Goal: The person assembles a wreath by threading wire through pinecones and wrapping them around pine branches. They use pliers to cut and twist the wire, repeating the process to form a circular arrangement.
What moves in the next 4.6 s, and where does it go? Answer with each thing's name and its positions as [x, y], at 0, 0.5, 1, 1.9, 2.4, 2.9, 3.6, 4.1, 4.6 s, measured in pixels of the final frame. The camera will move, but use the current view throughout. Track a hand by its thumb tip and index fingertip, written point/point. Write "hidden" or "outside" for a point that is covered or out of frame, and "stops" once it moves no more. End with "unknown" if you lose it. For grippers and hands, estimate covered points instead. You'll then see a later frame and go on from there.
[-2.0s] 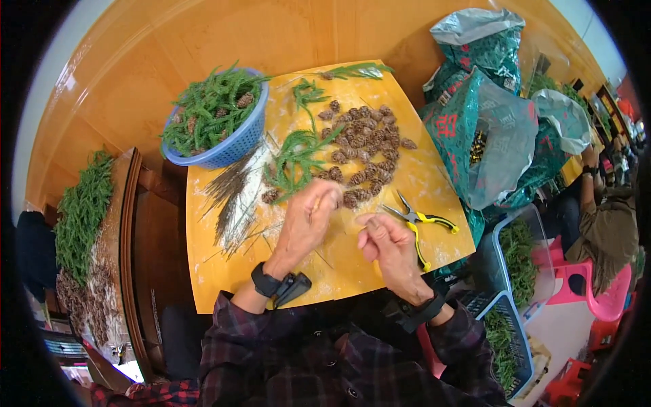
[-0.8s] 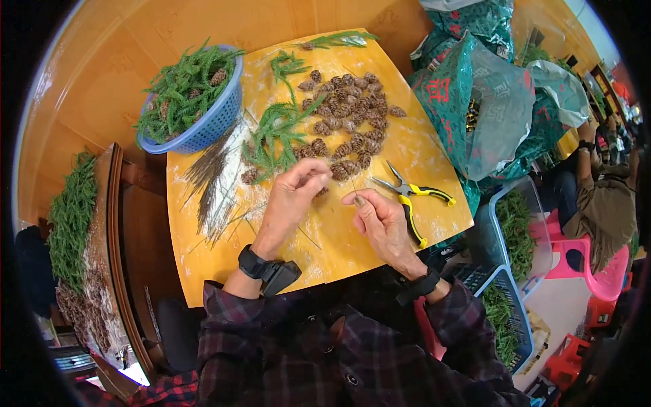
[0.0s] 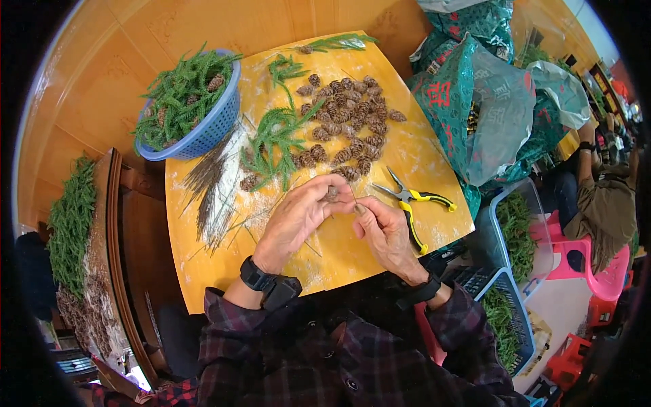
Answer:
small brown pinecone: [331, 193] [335, 193] [339, 198] [344, 203] [344, 204] [345, 199] [351, 220] [356, 224] [355, 223]
left hand: [325, 190]/[342, 177] [336, 205]/[347, 184] [341, 211]/[352, 191] [344, 215]/[352, 194] [346, 214]/[353, 196] [344, 206]/[350, 189] [345, 224]/[357, 222] [354, 230]/[366, 228] [348, 221]/[363, 222]
right hand: [358, 208]/[347, 212] [358, 209]/[348, 214] [357, 212]/[350, 212] [357, 214]/[354, 215] [357, 215]/[354, 219] [357, 216]/[347, 220] [350, 234]/[351, 208] [357, 219]/[355, 214] [359, 217]/[359, 214]

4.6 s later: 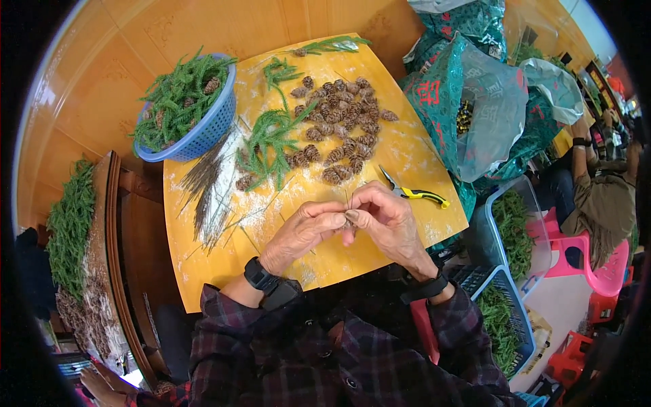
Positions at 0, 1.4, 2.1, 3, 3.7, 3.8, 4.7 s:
small brown pinecone: [348, 220] [350, 218] [354, 211] [349, 231] [357, 224] [363, 222] [367, 216]
thin piece of wire: [348, 201] [358, 203] [359, 197] [355, 202] [362, 206] [369, 199] [373, 198]
looped green pine sprig: [263, 154] [263, 154] [263, 154] [263, 154] [272, 134] [287, 147] [345, 205]
left hand: [340, 218]/[356, 219] [347, 215]/[354, 218] [357, 225]/[357, 214] [340, 211]/[333, 217] [255, 155]/[255, 149] [264, 158]/[273, 158] [320, 184]/[337, 187]
right hand: [351, 214]/[351, 210] [353, 216]/[362, 214] [365, 199]/[371, 216] [348, 222]/[348, 223] [360, 214]/[359, 219] [368, 209]/[366, 215] [374, 198]/[369, 204]

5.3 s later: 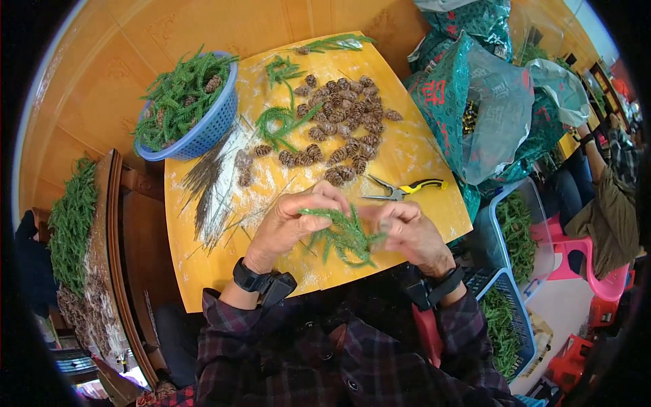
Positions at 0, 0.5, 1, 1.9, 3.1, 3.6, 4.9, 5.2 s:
small brown pinecone: hidden hidden [361, 231] [375, 223] [345, 221] [349, 217] [361, 238] [363, 239]
thin piece of wire: hidden hidden hidden [378, 201] [356, 212] [352, 208] [354, 213] [355, 217]
looped green pine sprig: [344, 233] [355, 198] [343, 219] [347, 213] [351, 211] [350, 211] [351, 237] [354, 240]
left hand: [327, 217]/[341, 209] [333, 207]/[334, 207] [337, 215]/[349, 222] [331, 203]/[345, 195] [342, 206]/[344, 202] [342, 209]/[343, 204] [350, 220]/[351, 221] [353, 226]/[357, 226]
right hand: [381, 220]/[376, 226] [357, 234]/[358, 226] [366, 224]/[364, 220] [384, 202]/[376, 207] [366, 220]/[365, 214] [363, 220]/[363, 215] [360, 220]/[359, 211] [362, 226]/[360, 215]

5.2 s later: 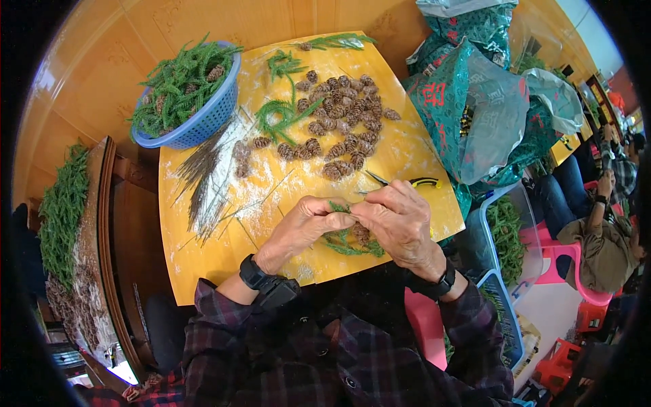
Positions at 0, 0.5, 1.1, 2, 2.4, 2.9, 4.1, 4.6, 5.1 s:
small brown pinecone: [360, 233] [365, 238] [360, 239] [357, 234] [350, 235] [355, 243] [344, 266] [349, 250] [353, 248]
thin piece of wire: [353, 211] [358, 221] [360, 214] [359, 207] [356, 206] [350, 221] [349, 240] [352, 224] [350, 223]
looped green pine sprig: [351, 234] [360, 234] [363, 240] [360, 237] [357, 239] [356, 249] [347, 273] [351, 256] [352, 253]
left hand: [351, 220]/[354, 220] [351, 227]/[356, 220] [356, 227]/[359, 220] [345, 215]/[350, 210] [350, 216]/[355, 211] [351, 230]/[355, 226] [349, 246]/[353, 248] [348, 232]/[356, 233] [351, 229]/[349, 234]
right hand: [360, 220]/[359, 209] [363, 222]/[374, 210] [365, 216]/[370, 209] [363, 208]/[363, 206] [363, 208]/[365, 203] [355, 220]/[360, 214] [359, 248]/[353, 241] [357, 231]/[360, 222] [357, 221]/[360, 216]

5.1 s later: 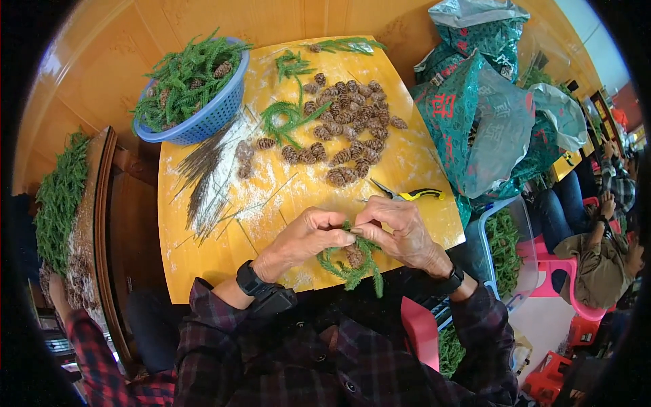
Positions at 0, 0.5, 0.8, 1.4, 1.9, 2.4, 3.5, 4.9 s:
small brown pinecone: [354, 255] [357, 254] [356, 243] [344, 274] [352, 263] [351, 261] [354, 247] [347, 235]
thin piece of wire: [352, 230] [357, 232] [353, 213] hidden hidden [358, 230] hidden [353, 211]
looped green pine sprig: [352, 260] [357, 259] [359, 246] [350, 278] [353, 268] [353, 265] [354, 254] [346, 241]
yellow and black pliers: [396, 197] [396, 197] [396, 197] [396, 197] [396, 197] [396, 197] [396, 197] [405, 223]
left hand: [352, 236]/[350, 241] [356, 241]/[346, 243] [352, 231]/[354, 224] [347, 251]/[356, 251] [352, 252]/[359, 247] [350, 240]/[357, 240] [356, 237]/[358, 235] [347, 220]/[349, 219]
right hand: [359, 229]/[363, 224] [363, 234]/[367, 229] [359, 218]/[363, 223] [367, 260]/[357, 233] [360, 242]/[365, 234] [371, 230]/[368, 217] [394, 219]/[402, 199] [413, 233]/[424, 221]

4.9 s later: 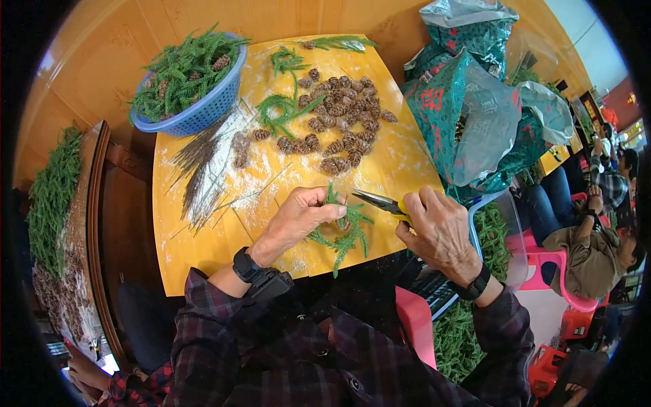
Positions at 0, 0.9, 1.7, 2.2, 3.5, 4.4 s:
yellow and black pliers: [397, 208] [390, 207] [391, 197] [383, 197] [386, 205] [382, 217]
right hand: [405, 221]/[415, 208] [408, 216]/[416, 205] [407, 207]/[416, 193] [400, 204]/[409, 195] [394, 221]/[406, 204] [387, 237]/[399, 227]

